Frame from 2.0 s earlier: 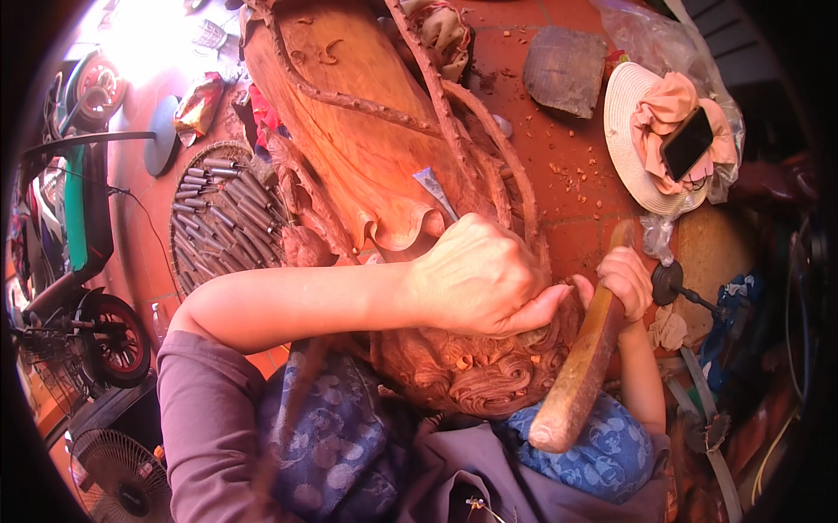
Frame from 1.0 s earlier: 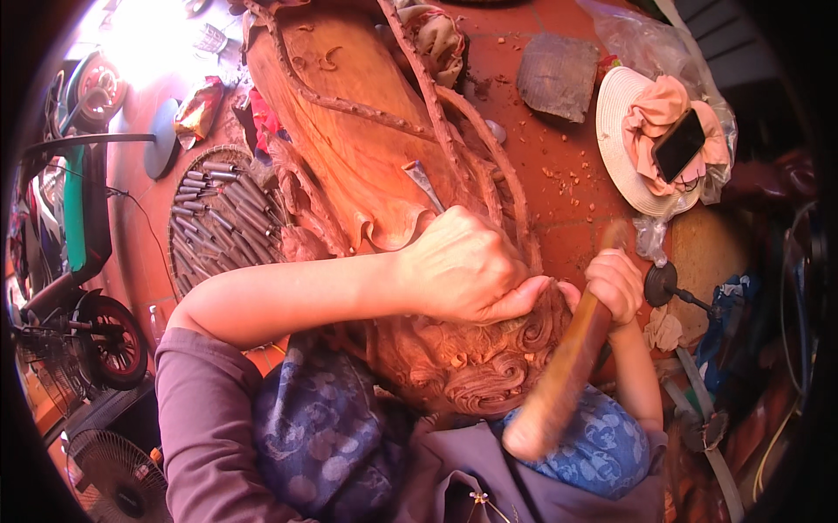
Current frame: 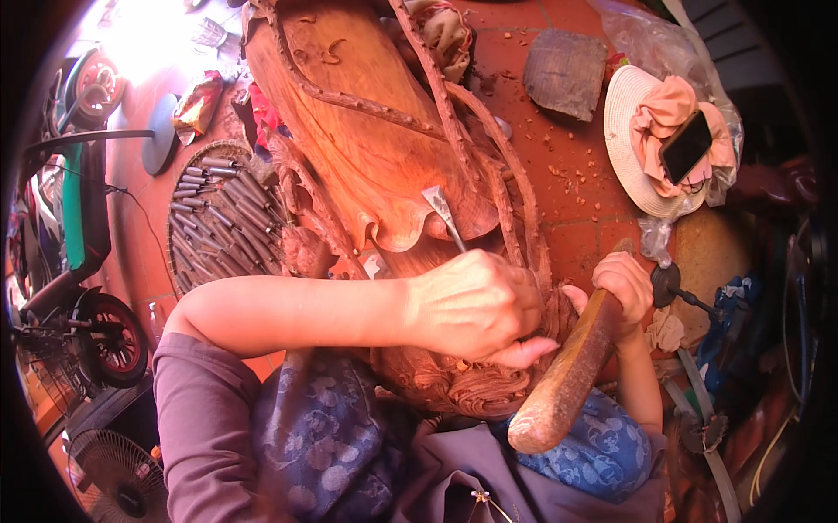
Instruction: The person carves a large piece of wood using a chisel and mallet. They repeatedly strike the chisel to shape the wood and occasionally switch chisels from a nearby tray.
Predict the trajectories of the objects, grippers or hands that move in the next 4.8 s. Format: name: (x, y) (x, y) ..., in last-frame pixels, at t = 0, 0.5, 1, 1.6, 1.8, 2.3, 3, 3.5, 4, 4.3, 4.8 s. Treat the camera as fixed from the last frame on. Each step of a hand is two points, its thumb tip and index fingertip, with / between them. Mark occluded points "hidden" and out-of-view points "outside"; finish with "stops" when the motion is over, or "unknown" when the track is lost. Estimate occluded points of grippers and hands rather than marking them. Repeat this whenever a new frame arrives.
metal chisel: (449, 221) (442, 203) (441, 198) (439, 188) (438, 188) (433, 181) (426, 165) (437, 194) (436, 185) stops
long wooden mallet: (584, 353) (569, 358) (585, 340) (571, 319) (569, 330) (576, 328) (597, 338) (585, 350) (593, 344) stops
left hand: (537, 353)/(497, 321) (541, 321)/(498, 302) (540, 305)/(490, 291) (533, 293)/(488, 283) (530, 292)/(487, 282) (526, 284)/(481, 276) (526, 273)/(478, 265) (535, 308)/(486, 292) (531, 290)/(482, 281) (528, 288)/(478, 278) (526, 283)/(477, 273)
right hand: (564, 283)/(599, 286) (556, 292)/(587, 290) (585, 260)/(607, 269) (579, 262)/(602, 270) (581, 257)/(605, 266) (581, 254)/(605, 262) (581, 261)/(608, 265) (570, 275)/(602, 279) (578, 264)/(605, 271) (578, 261)/(605, 269) (581, 256)/(608, 267)

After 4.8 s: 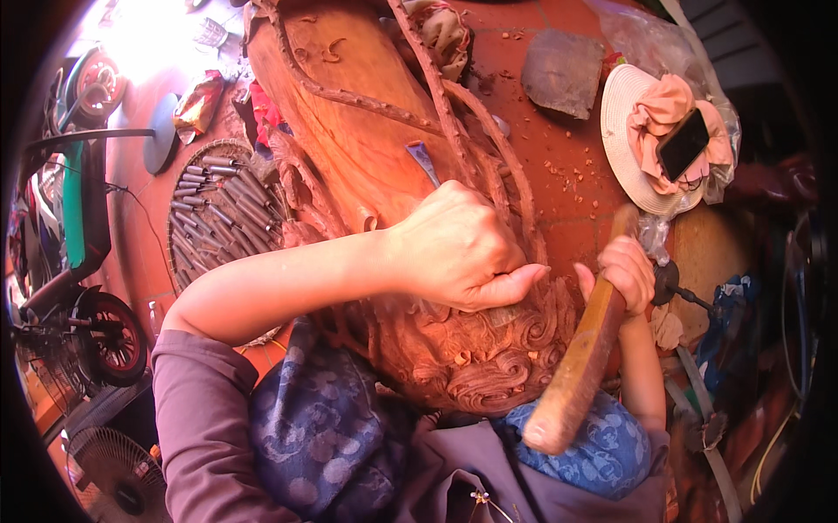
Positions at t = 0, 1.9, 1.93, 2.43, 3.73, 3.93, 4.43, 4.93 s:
metal chisel: (432, 174) (434, 174) (435, 175) (421, 180) hidden hidden (429, 235) (410, 224)
long wooden mallet: (589, 340) (564, 304) (566, 311) (575, 319) (632, 323) (634, 328) (652, 323) (568, 383)
left hand: (522, 276)/(474, 267) (526, 274)/(479, 266) (526, 275)/(478, 267) (524, 325)/(468, 296) (375, 403)/(383, 368) (396, 417)/(414, 394) (477, 397)/(454, 353) (456, 364)/(421, 333)
right hand: (579, 252)/(605, 262) (575, 259)/(602, 267) (576, 259)/(602, 266) (575, 263)/(601, 267) (594, 310)/(610, 293) (594, 322)/(610, 300) (603, 305)/(619, 293) (566, 330)/(601, 323)

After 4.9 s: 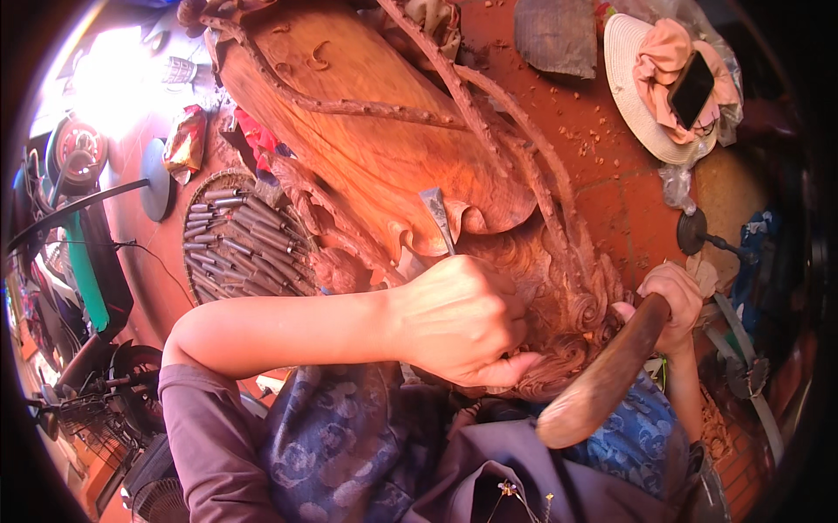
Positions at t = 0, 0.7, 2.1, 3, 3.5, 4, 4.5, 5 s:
metal chisel: (444, 226) (450, 219) (448, 203) (461, 215) (454, 206) (452, 201) (449, 193) (446, 187)
long wooden mallet: (623, 357) (608, 371) (614, 343) (604, 347) (595, 344) (597, 337) (601, 323) (600, 313)
left hand: (516, 362)/(476, 336) (528, 356)/(486, 331) (527, 323)/(484, 306) (545, 355)/(502, 322) (550, 329)/(498, 310) (547, 318)/(497, 300) (543, 309)/(492, 295) (545, 306)/(493, 289)
right hand: (614, 304)/(647, 292) (612, 312)/(646, 315) (612, 273)/(634, 280) (612, 282)/(637, 286) (609, 282)/(637, 286) (611, 276)/(635, 282) (622, 264)/(642, 274) (623, 248)/(644, 261)

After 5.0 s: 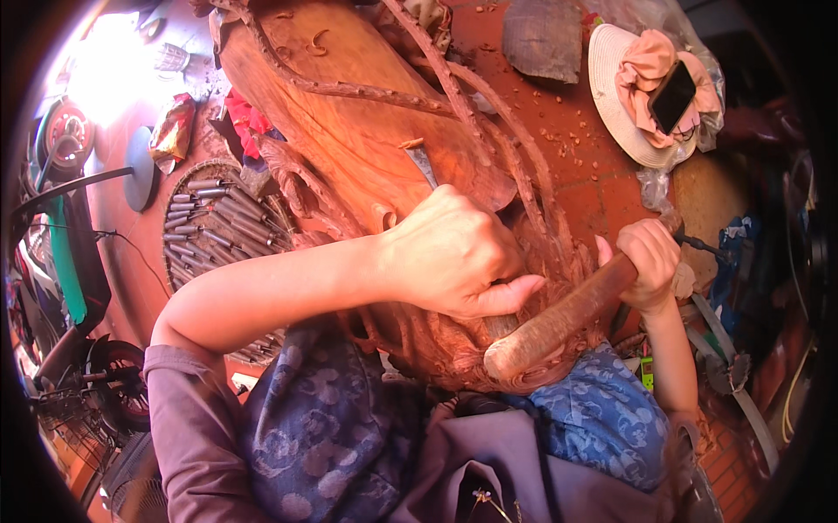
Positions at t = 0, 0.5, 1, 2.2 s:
metal chisel: (429, 175) (424, 163) (440, 201) (439, 180)
long wooden mallet: (579, 305) (574, 306) (586, 349) (595, 350)
left hand: (525, 293)/(473, 276) (518, 277)/(467, 263) (526, 335)/(484, 306) (532, 301)/(483, 277)
right hand: (601, 242)/(622, 254) (601, 244)/(621, 250) (585, 273)/(611, 280) (577, 285)/(617, 277)

